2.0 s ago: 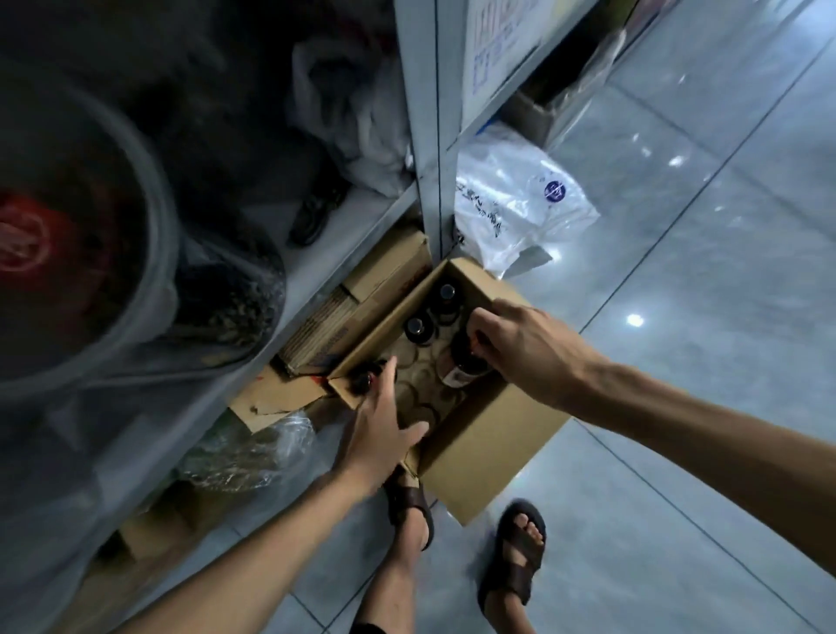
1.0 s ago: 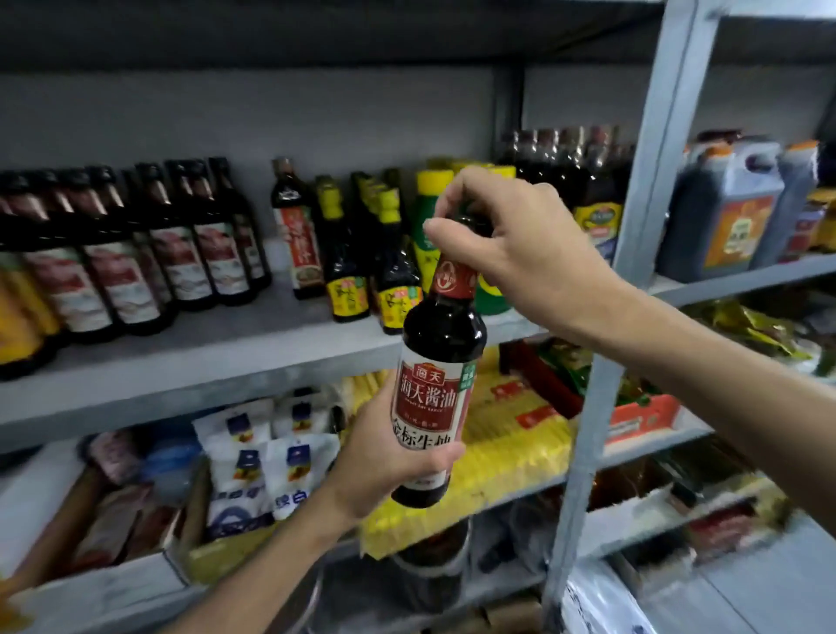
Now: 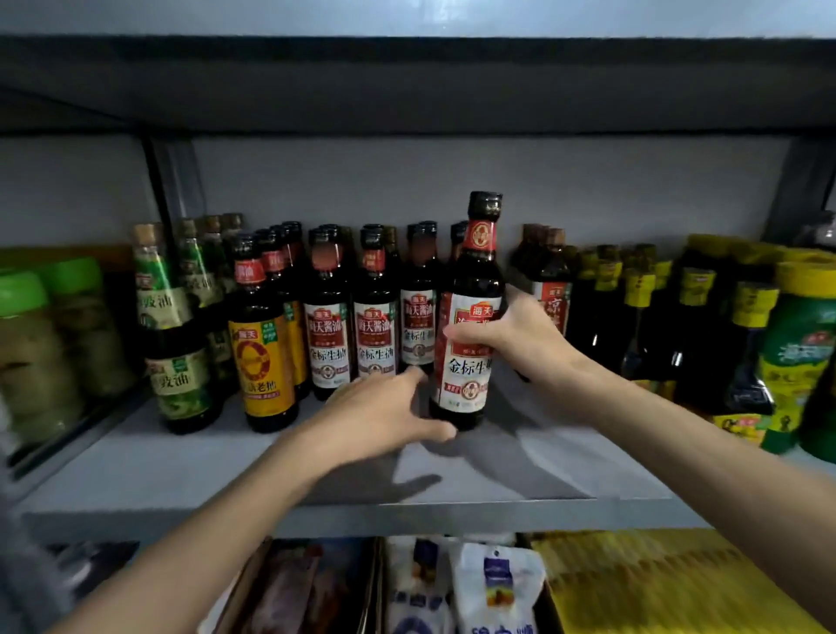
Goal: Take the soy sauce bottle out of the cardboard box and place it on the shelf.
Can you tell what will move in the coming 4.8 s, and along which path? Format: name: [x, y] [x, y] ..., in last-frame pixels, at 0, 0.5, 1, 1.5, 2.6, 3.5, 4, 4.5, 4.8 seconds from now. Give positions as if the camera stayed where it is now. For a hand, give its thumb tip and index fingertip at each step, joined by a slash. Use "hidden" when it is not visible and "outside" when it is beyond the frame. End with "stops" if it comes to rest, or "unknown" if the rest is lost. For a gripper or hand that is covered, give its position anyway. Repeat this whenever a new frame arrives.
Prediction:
soy sauce bottle with red and white label: [469, 327] [426, 324] stops
left hand: [459, 429]/[434, 376] [404, 465]/[394, 406] [405, 466]/[396, 408] [405, 466]/[395, 411] [405, 467]/[393, 414] [554, 441]/[552, 418] outside outside outside
right hand: [445, 337]/[455, 307] [408, 336]/[415, 299] [402, 337]/[421, 296] [410, 361]/[430, 324] [408, 358]/[431, 317] [647, 468]/[640, 426] outside outside outside

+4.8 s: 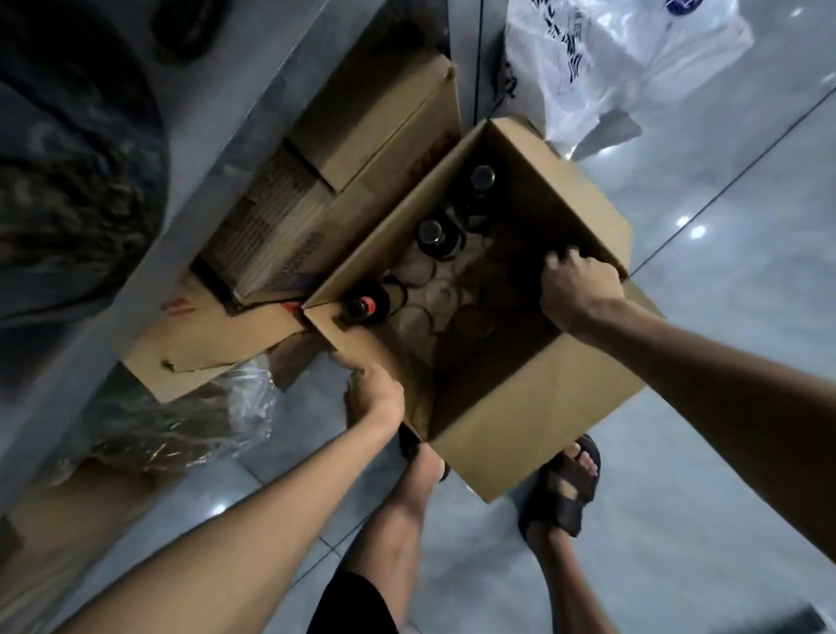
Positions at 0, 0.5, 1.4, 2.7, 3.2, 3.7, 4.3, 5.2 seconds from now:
left hand: [382, 375]/[355, 365] [375, 387]/[323, 346] unknown
right hand: [558, 278]/[560, 260] [561, 281]/[564, 281] unknown

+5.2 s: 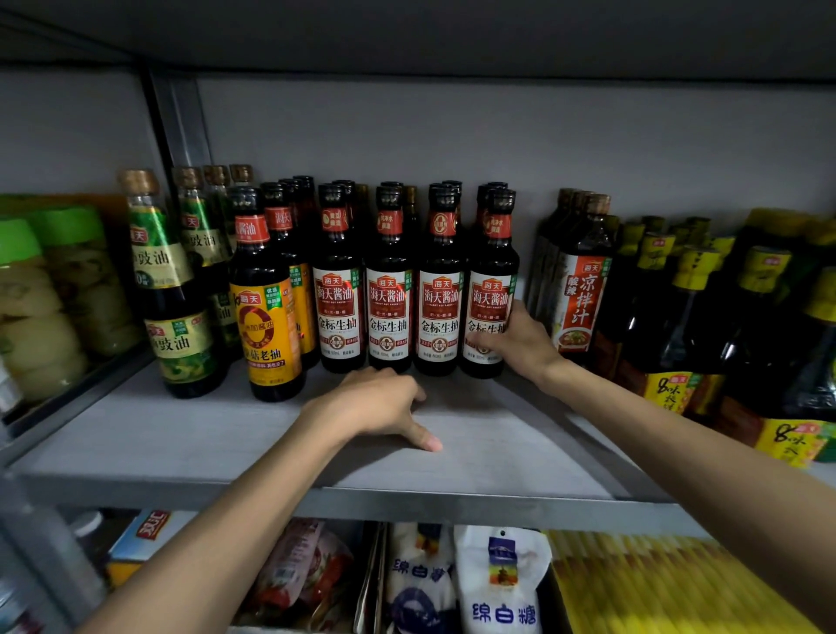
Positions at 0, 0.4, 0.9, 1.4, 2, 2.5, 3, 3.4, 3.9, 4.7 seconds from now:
dark soy sauce bottle with yellow label: outside outside outside outside outside outside outside outside outside [481, 499]
left hand: [446, 449]/[425, 393] [459, 427]/[435, 394] outside outside outside outside outside outside outside outside/[372, 585]
right hand: [466, 338]/[486, 309] [520, 381]/[532, 356] outside outside outside outside outside outside outside outside/[394, 490]

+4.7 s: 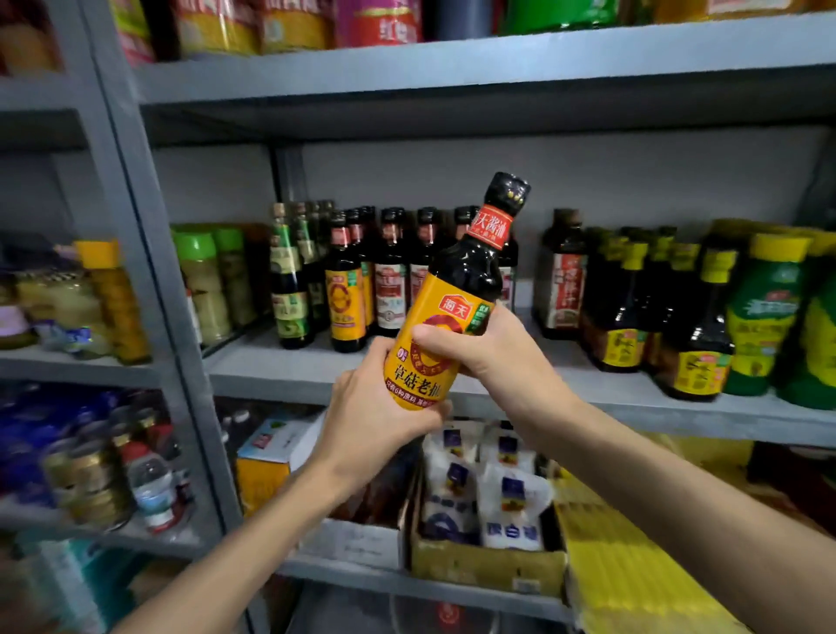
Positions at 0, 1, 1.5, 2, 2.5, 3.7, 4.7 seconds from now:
dark soy sauce bottle with yellow label: [451, 307] [326, 300] [331, 302] stops
left hand: [440, 404]/[410, 356] [331, 351]/[329, 316] [332, 353]/[334, 318] [332, 354]/[332, 319] [335, 349]/[329, 316] [307, 342]/[295, 302] outside
right hand: [406, 337]/[419, 310] [304, 313]/[324, 285] [308, 316]/[328, 288] [308, 316]/[335, 289] [312, 313]/[339, 285] [339, 335]/[367, 301] outside

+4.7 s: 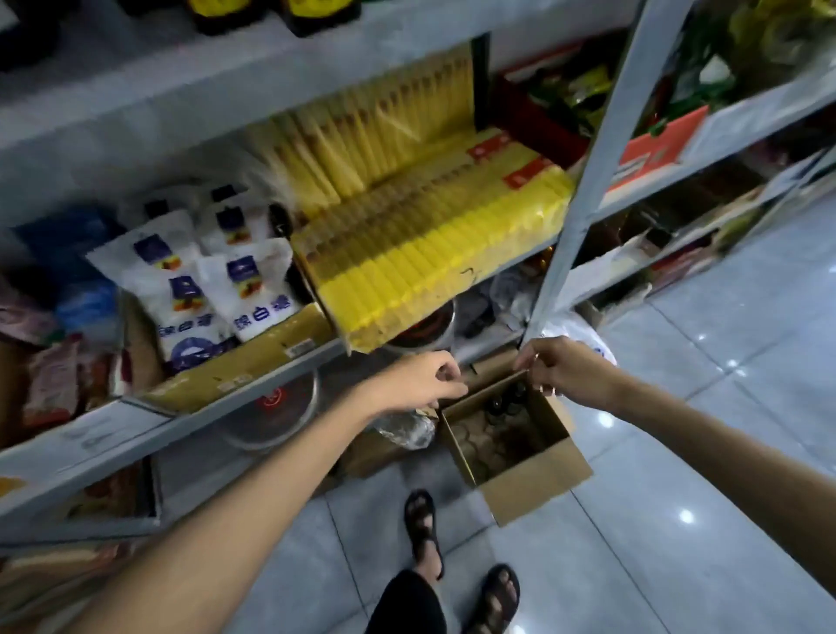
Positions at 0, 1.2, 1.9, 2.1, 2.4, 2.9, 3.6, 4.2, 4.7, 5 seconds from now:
soy sauce bottle with red and white label: [496, 409] [497, 409] [559, 362] [613, 293] [731, 110] outside hidden outside outside outside
left hand: [469, 386]/[459, 377] [454, 442]/[438, 432] [559, 395]/[543, 359] [608, 339]/[587, 306] [713, 202]/[670, 147] outside outside outside outside outside
right hand: [538, 376]/[520, 376] [497, 410]/[500, 406] [572, 318]/[585, 330] [631, 222]/[648, 242] outside/[764, 24] unknown

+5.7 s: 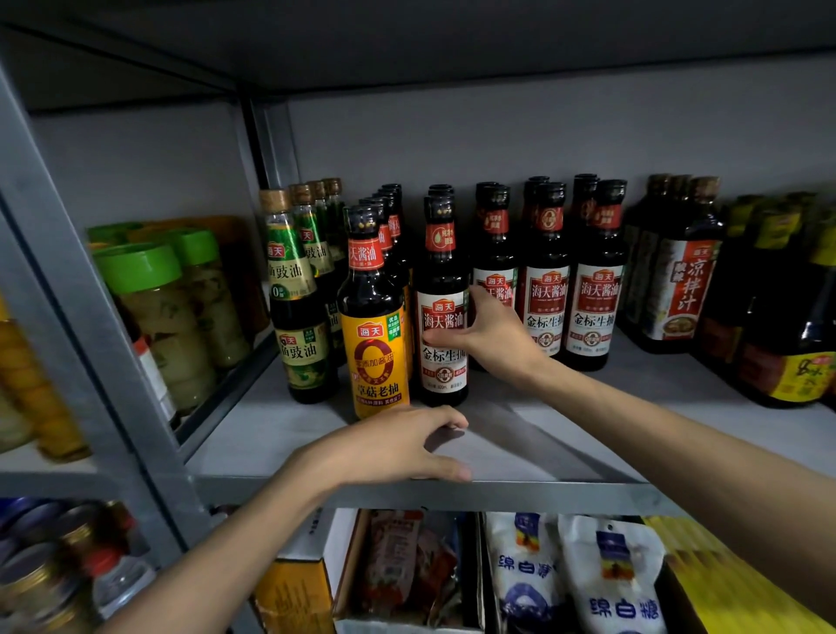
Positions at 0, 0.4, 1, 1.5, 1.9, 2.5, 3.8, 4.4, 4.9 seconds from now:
left hand: [476, 467]/[475, 417] [476, 471]/[472, 421] [475, 473]/[469, 423] [483, 461]/[468, 419] [753, 541]/[741, 511] outside outside outside unknown
right hand: [425, 340]/[443, 302] [427, 350]/[450, 304] [426, 348]/[453, 300] [478, 369]/[499, 335] [832, 539]/[803, 505] outside outside outside unknown

